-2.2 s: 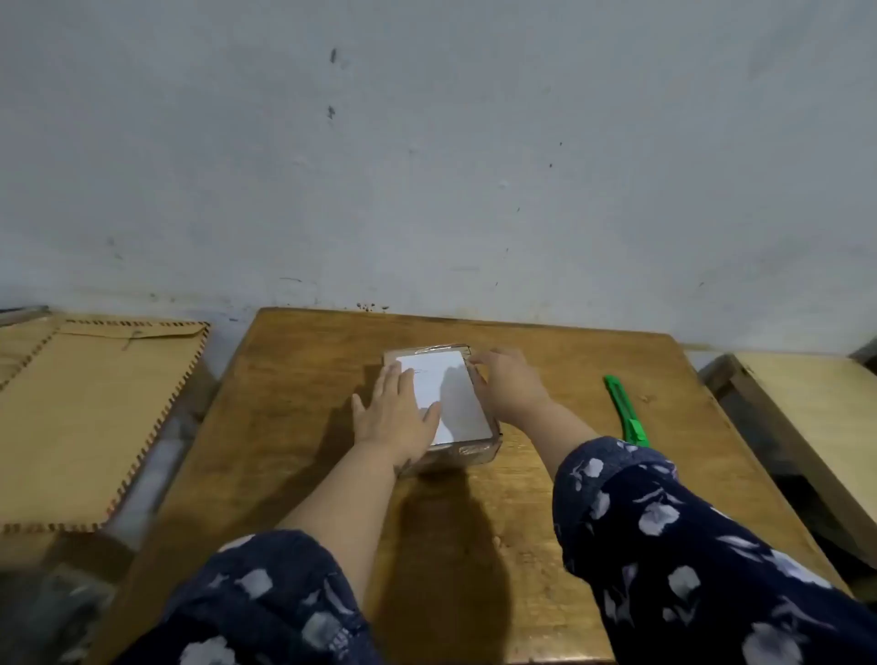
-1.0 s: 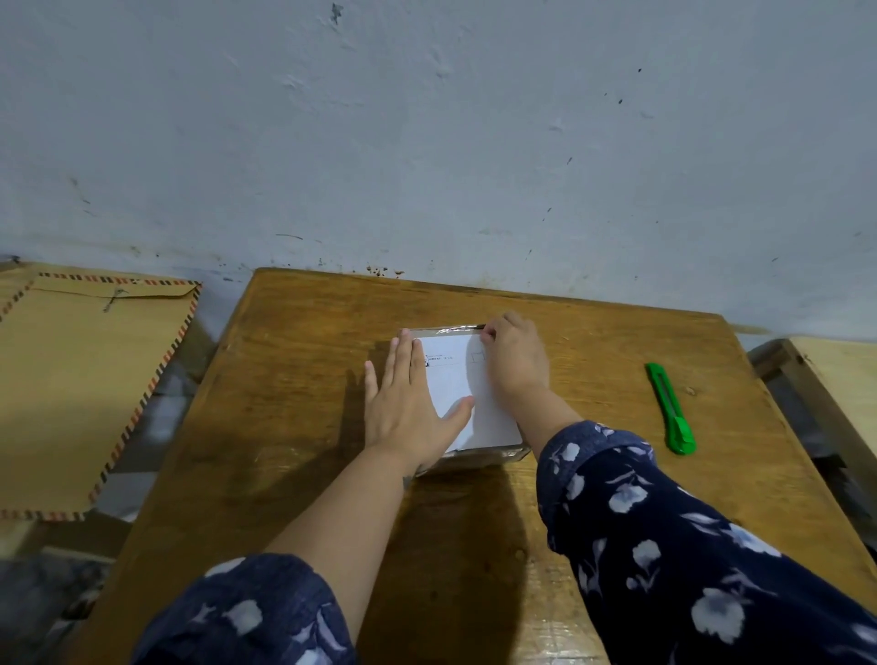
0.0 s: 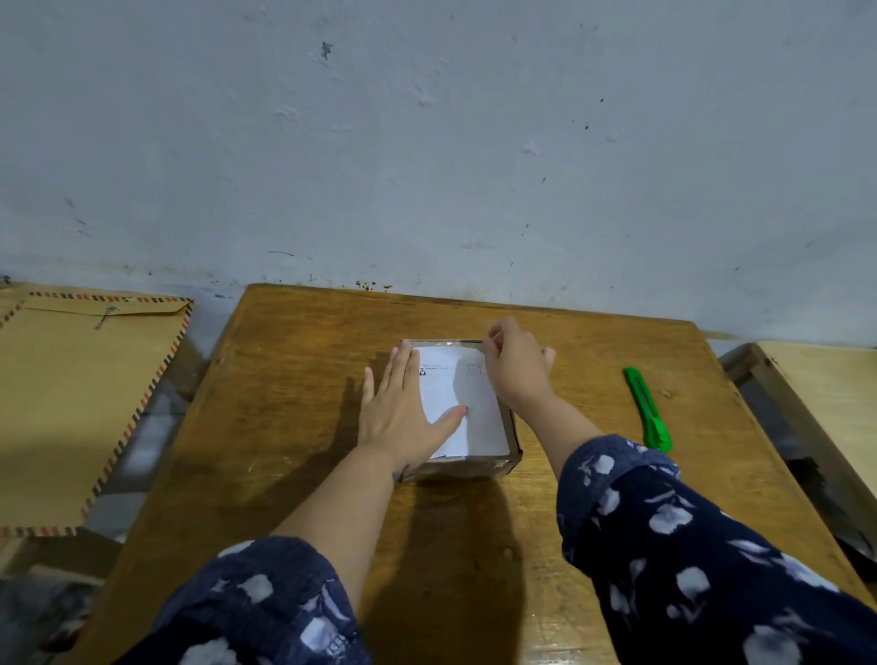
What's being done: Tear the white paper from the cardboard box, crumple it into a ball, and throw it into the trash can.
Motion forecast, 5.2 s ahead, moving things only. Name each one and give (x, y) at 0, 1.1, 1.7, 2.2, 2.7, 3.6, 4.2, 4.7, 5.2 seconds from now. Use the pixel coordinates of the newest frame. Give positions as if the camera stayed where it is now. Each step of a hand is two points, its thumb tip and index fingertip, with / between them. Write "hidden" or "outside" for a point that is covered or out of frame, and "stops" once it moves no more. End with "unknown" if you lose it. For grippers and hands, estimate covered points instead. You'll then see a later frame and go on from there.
white paper label: (460, 395) (470, 403) (473, 407) (470, 407) (474, 415) (500, 466) (524, 481) (511, 490) (512, 495)
brown cardboard box: (458, 409) (458, 409) (463, 413) (463, 413) (462, 411) (497, 456) (525, 475) stops
left hand: (464, 398)/(411, 340) (472, 410)/(429, 341) (467, 407)/(425, 345) (467, 409)/(423, 344) (471, 406)/(427, 343) (440, 438)/(452, 403) (469, 461)/(448, 413) (505, 497)/(439, 426) (496, 491)/(441, 426)
right hand: (491, 334)/(485, 332) (485, 352)/(469, 343) (483, 341)/(478, 346) (458, 351)/(449, 345) (467, 358)/(471, 357) (503, 402)/(502, 408) (534, 424)/(535, 417) (475, 439)/(467, 445) (481, 437)/(479, 449)

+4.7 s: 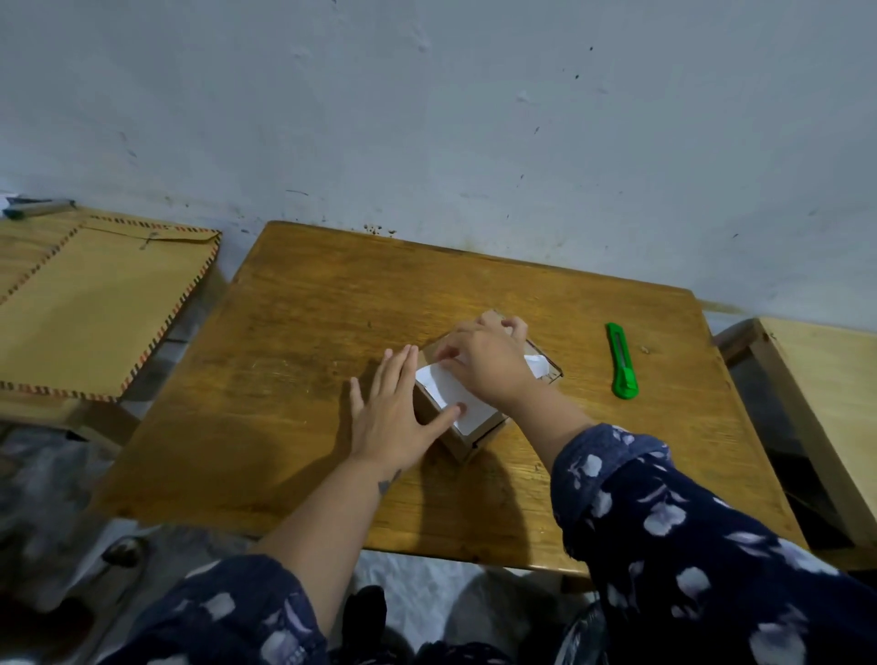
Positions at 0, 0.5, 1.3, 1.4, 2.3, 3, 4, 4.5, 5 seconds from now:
white paper label: (466, 398) (466, 400) (462, 402) (469, 402) (481, 391) (485, 403) (492, 377) (513, 359) (567, 335)
brown cardboard box: (480, 391) (481, 386) (478, 385) (480, 385) (480, 379) (481, 375) (471, 343) stops
left hand: (460, 402)/(412, 341) (450, 394)/(414, 342) (421, 361)/(416, 350) (421, 359)/(416, 350) (444, 403)/(446, 354) (440, 383)/(448, 354) (499, 404)/(462, 332) (505, 401)/(466, 331) (511, 399)/(467, 329)
right hand: (440, 352)/(434, 358) (446, 350)/(443, 362) (449, 355)/(449, 362) (459, 357)/(457, 364) (463, 348)/(465, 349) (487, 366)/(491, 372) (509, 348)/(508, 354) (535, 334)/(533, 339) (584, 301)/(580, 308)

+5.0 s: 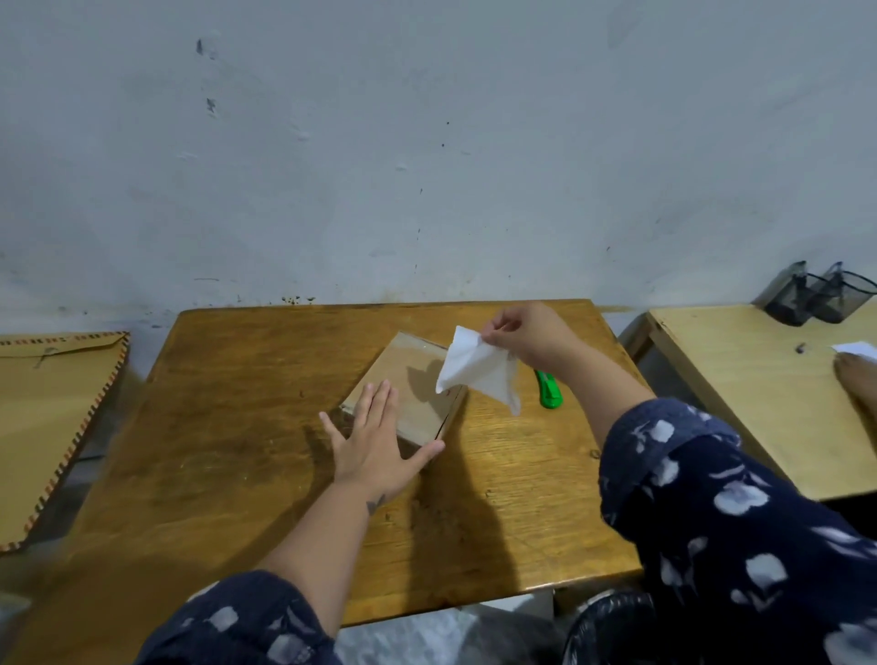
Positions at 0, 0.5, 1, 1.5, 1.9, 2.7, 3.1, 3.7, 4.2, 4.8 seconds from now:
white paper label: (478, 366) (501, 406) (593, 474) (741, 643) outside outside outside outside outside outside
left hand: (444, 436)/(393, 380) (495, 388)/(488, 385) (585, 431)/(573, 433) (733, 559)/(727, 580) (675, 580)/(685, 609) outside outside outside outside outside
right hand: (485, 334)/(483, 340) (514, 373)/(512, 380) (626, 451)/(627, 428) (751, 592)/(769, 616) outside outside outside outside outside outside

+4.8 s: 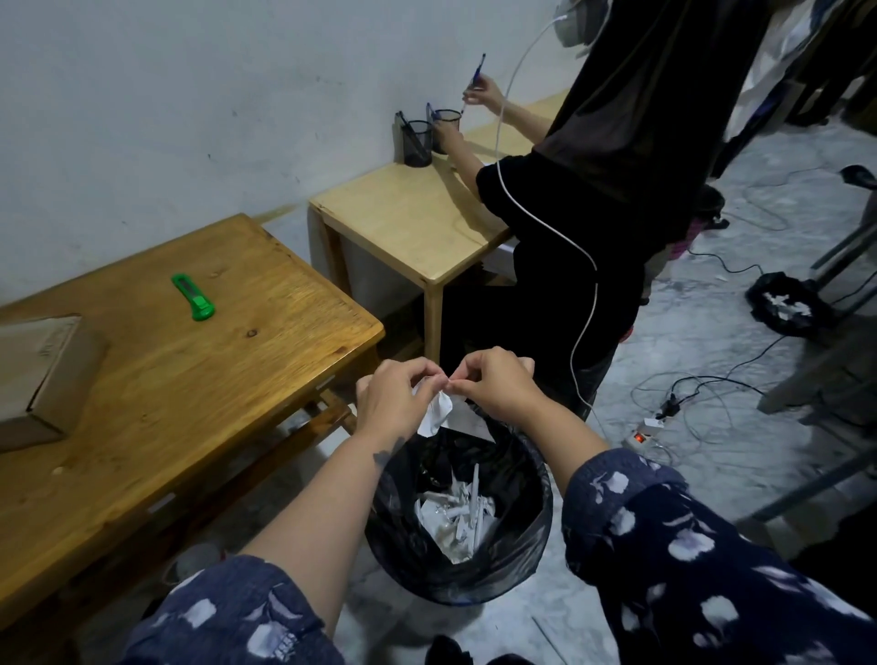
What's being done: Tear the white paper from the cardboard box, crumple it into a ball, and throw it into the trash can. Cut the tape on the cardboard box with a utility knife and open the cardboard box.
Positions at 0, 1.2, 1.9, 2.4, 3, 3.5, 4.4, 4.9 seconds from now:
white paper label: (441, 413) (469, 411) (476, 434) hidden hidden hidden hidden hidden
brown cardboard box: (33, 380) (33, 380) (33, 380) (33, 380) (33, 380) (18, 391) (53, 368) (54, 370)
green utility knife: (193, 296) (193, 296) (193, 296) (193, 296) (193, 296) (191, 297) (98, 289) (95, 311)
left hand: (442, 370)/(445, 379) (467, 392)/(465, 393) (474, 430)/(467, 414) (425, 422)/(425, 414) (187, 354)/(201, 347) (61, 347)/(49, 325) (45, 319)/outside (52, 325)/outside
right hand: (438, 380)/(453, 393) (482, 380)/(481, 383) (497, 416)/(494, 418) (450, 416)/(446, 415) (244, 347)/(241, 352) (190, 309)/(192, 302) (77, 289)/(65, 281) (84, 311)/(75, 301)

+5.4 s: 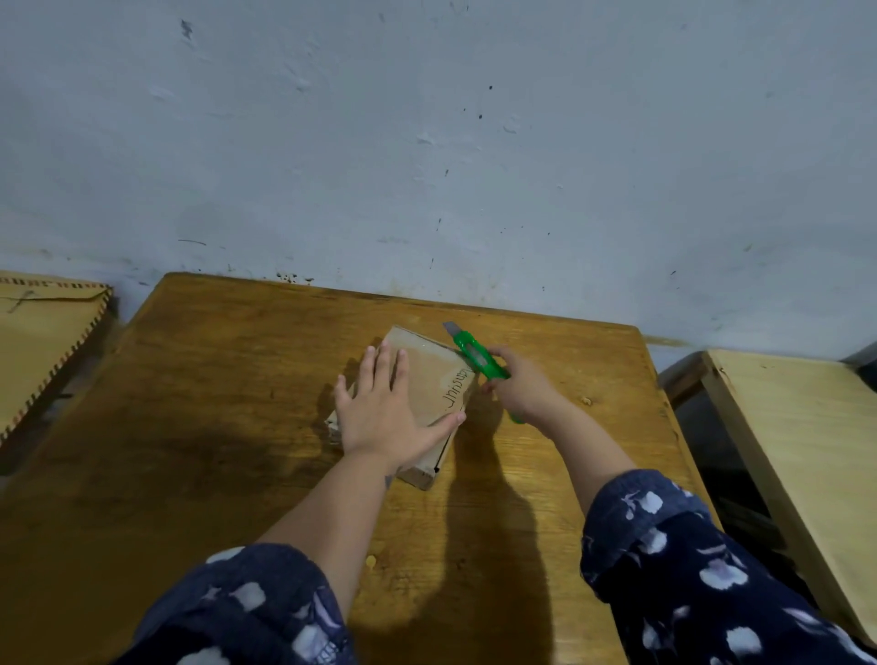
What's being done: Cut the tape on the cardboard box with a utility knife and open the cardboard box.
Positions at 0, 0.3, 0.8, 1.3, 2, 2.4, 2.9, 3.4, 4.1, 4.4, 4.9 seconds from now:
brown cardboard box: (417, 400) (419, 400) (420, 400) (424, 398) (426, 391) (424, 384) stops
green utility knife: (482, 359) (448, 344) (430, 335) (476, 358) (510, 414) (454, 434) (396, 433) (405, 433) (481, 462) (522, 469) (549, 455)
left hand: (465, 409)/(399, 343) (461, 410)/(399, 344) (464, 408)/(400, 343) (467, 411)/(401, 345) (466, 388)/(403, 340) (365, 442)/(376, 384) (365, 441)/(376, 384) (363, 437)/(375, 382) (362, 427)/(378, 379) (365, 430)/(375, 381) (424, 401)/(415, 354)
right hand: (491, 385)/(482, 346) (463, 348)/(450, 321) (459, 353)/(438, 307) (509, 371)/(484, 329) (511, 416)/(508, 392) (466, 443)/(454, 407) (428, 443)/(407, 417) (438, 454)/(412, 419) (521, 472)/(483, 440) (542, 473)/(517, 440) (543, 450)/(559, 414)

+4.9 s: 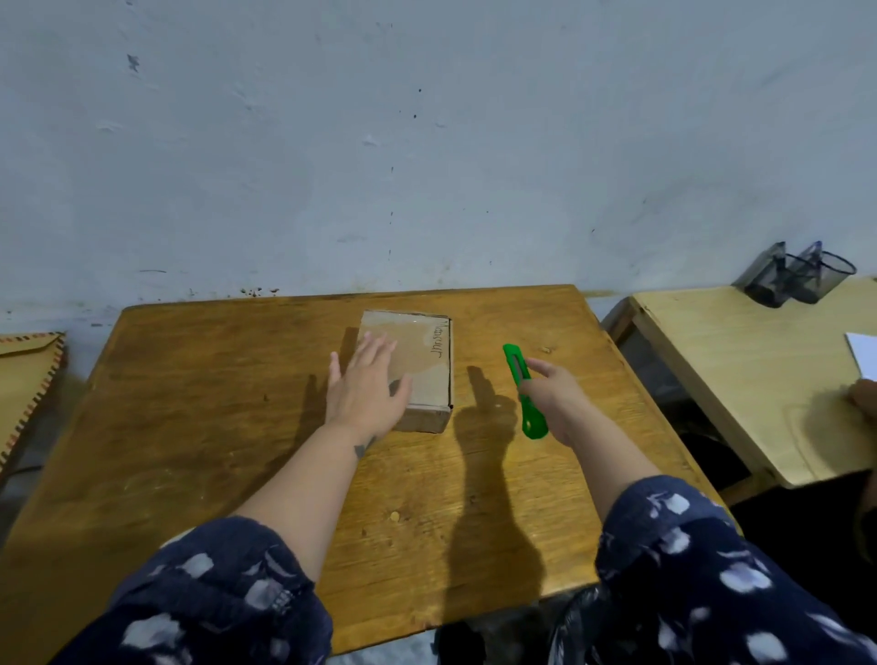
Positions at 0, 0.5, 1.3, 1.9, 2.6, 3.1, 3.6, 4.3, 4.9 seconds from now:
brown cardboard box: (404, 367) (407, 365) (353, 389) (341, 397) (365, 405) (372, 438) (366, 469) (378, 458) (366, 420)
green utility knife: (525, 391) (499, 364) (507, 383) stops
left hand: (411, 369)/(394, 332) (420, 372)/(396, 336) (357, 393)/(330, 353) (334, 399)/(309, 360) (340, 409)/(333, 366) (322, 425)/(277, 395) (299, 501)/(284, 437) (291, 493)/(290, 429) (282, 499)/(249, 446)
right hand: (519, 389)/(525, 359) (499, 379)/(508, 367) (407, 388)/(431, 380) (447, 410)/(459, 380) (439, 365)/(429, 355) (486, 445)/(480, 421) (435, 495)/(429, 451) (437, 350)/(440, 333) (436, 315)/(439, 291)

